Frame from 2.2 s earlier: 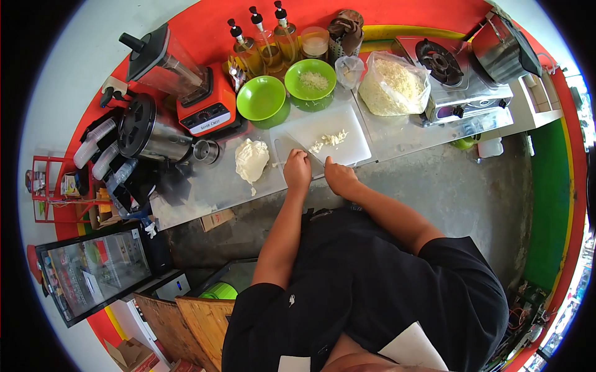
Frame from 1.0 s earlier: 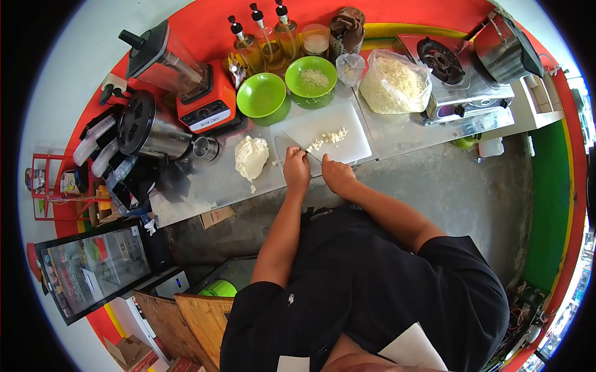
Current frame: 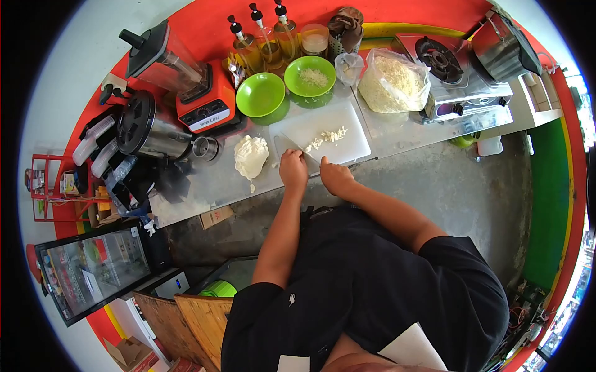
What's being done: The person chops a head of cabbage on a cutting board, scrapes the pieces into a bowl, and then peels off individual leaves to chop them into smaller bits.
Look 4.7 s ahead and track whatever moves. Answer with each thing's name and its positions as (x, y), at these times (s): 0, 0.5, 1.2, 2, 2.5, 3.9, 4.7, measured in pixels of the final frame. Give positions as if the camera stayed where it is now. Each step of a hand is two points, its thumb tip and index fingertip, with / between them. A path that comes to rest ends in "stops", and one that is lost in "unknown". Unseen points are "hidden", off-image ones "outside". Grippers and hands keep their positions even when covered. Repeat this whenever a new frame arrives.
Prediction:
kitchen knife: (304, 153) (304, 153) (327, 141) (316, 148) (314, 145) (309, 148) (307, 149)
right hand: (328, 178)/(329, 168) (327, 180)/(327, 167) (340, 165)/(346, 160) (328, 168)/(337, 165) (329, 164)/(337, 160) (331, 175)/(332, 163) (329, 174)/(330, 163)

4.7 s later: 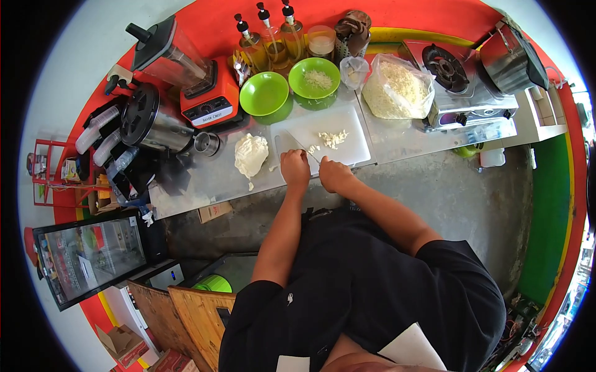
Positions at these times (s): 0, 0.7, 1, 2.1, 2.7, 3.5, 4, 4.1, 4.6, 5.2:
kitchen knife: (306, 151) (315, 144) (308, 155) (335, 148) (328, 158) (328, 168) (327, 164) stops
cabbage leaf piece: (274, 167) (298, 172) (295, 168) (323, 155) (325, 158) (326, 165) (324, 165) (324, 165) (322, 165) (319, 162)
left hand: (303, 155)/(302, 155) (288, 157)/(288, 148) (286, 168)/(286, 158) (313, 157)/(314, 151) (321, 160)/(324, 155) (322, 164)/(324, 160) stops
right hand: (327, 177)/(329, 166) (328, 166)/(336, 163) (325, 172)/(332, 167) (346, 170)/(355, 168) (332, 181)/(342, 181) (334, 192)/(338, 190) stops

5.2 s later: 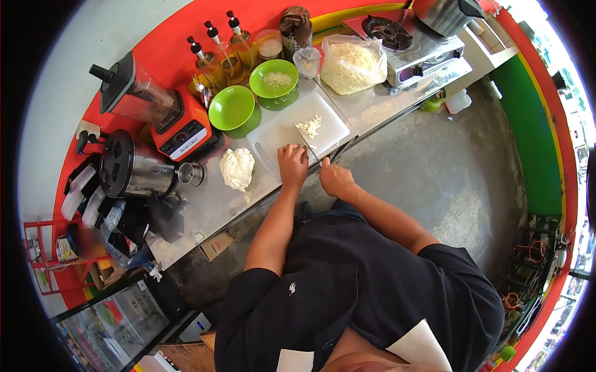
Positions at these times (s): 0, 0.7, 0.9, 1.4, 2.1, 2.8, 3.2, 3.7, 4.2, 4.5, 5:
kitchen knife: (311, 149) (313, 134) (301, 142) (300, 146) (299, 146) (295, 146) (294, 147) (293, 148) (291, 149) (293, 149) (288, 149)
cabbage leaf piece: (306, 148) (300, 146) (299, 146) (299, 147) (298, 148) (296, 147) (295, 149) stops
left hand: (304, 152)/(305, 149) (299, 151)/(297, 148) (297, 150)/(296, 147) (297, 151)/(297, 150) (297, 153)/(296, 153) (291, 154)/(293, 153) stops
right hand: (326, 174)/(329, 168) (329, 150)/(335, 145) (323, 156)/(328, 149) (327, 159)/(325, 152) (324, 159)/(324, 154) (322, 158)/(322, 154) (318, 156)/(319, 153) unknown

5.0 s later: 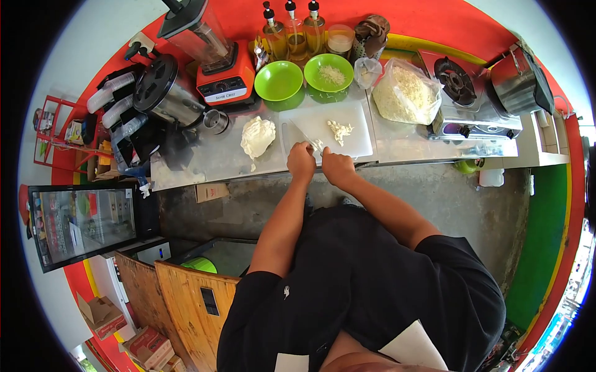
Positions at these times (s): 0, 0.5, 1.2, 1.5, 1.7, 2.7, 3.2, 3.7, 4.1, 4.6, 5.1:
kitchen knife: (309, 142) (309, 143) (308, 144) (308, 144) (307, 142) (307, 143) (305, 142) (319, 136) (309, 145) stops

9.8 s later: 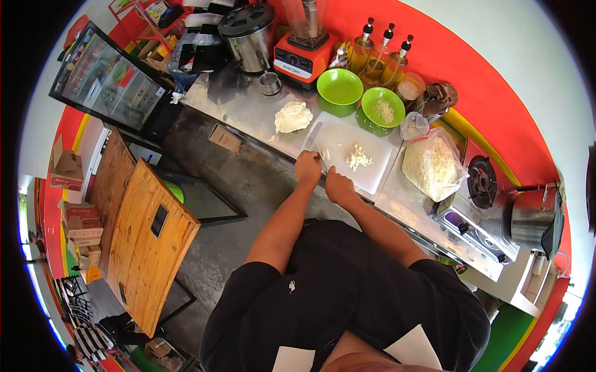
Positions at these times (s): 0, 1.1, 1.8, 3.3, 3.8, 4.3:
kitchen knife: (320, 157) (339, 156) (327, 159) (329, 152) stops
right hand: (332, 184)/(335, 177) (340, 187)/(345, 183) (320, 184)/(329, 184) (317, 182)/(325, 179) (318, 181)/(327, 177) (315, 183)/(323, 181)

